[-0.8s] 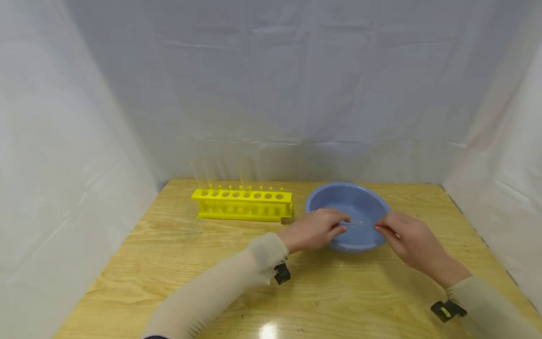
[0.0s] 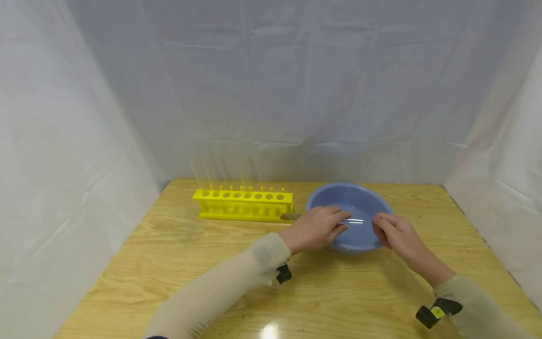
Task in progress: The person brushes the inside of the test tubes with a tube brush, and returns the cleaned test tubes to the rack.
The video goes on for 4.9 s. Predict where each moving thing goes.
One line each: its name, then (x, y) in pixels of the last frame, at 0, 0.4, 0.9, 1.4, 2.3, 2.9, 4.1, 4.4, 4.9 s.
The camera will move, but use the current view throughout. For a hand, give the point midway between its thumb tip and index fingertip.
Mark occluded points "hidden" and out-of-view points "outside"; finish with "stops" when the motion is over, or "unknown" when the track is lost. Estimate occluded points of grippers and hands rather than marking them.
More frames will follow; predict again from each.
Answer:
wire tube brush with brown bristles: (331, 219) (334, 220) (341, 221) (376, 218) (380, 217) (328, 219) (355, 215) (365, 218) (381, 220)
clear glass test tube: (322, 219) (324, 220) (316, 220) (309, 219) (303, 219) (320, 219) (306, 216) stops
left hand: (341, 220) (342, 221) (337, 220) (326, 218) (323, 217) (338, 220) (324, 218) stops
right hand: (367, 223) (373, 223) (386, 223) (420, 222) (420, 221) (365, 221) (393, 221) (408, 221) (427, 220)

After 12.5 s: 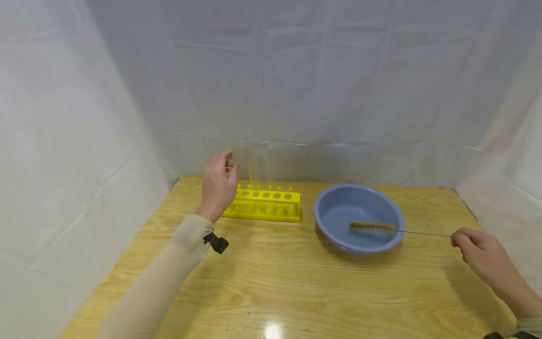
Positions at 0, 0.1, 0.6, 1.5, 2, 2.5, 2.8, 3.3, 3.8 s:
clear glass test tube: (230, 169) (231, 169) (229, 172) (230, 184) stops
left hand: (232, 158) (233, 158) (228, 159) (226, 168) (227, 169) (233, 175) (245, 170) (251, 170) unknown
right hand: (439, 235) (439, 235) (438, 234) (434, 234) (433, 235) (432, 233) (431, 233) (429, 231) unknown

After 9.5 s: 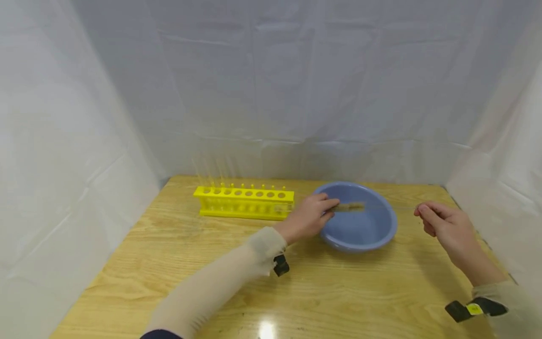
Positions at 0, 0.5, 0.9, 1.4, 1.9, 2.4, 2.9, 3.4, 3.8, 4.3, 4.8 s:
wire tube brush with brown bristles: (370, 207) (330, 209) (328, 209) (332, 212) (334, 215) stops
clear glass test tube: (312, 207) (324, 209) (322, 208) (322, 212) (325, 215) stops
left hand: (330, 207) (341, 210) (341, 211) (340, 213) (342, 216) (344, 218) stops
right hand: (401, 210) (363, 210) (362, 215) (366, 215) (371, 217) (373, 217) (367, 225) (367, 223) (371, 216) (372, 220) (369, 230)

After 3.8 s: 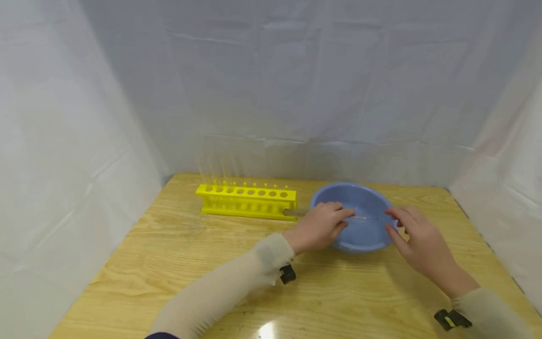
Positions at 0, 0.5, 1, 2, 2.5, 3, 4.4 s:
right hand: (374, 217) (374, 220) (371, 231) (377, 231) (372, 232) (376, 230) unknown

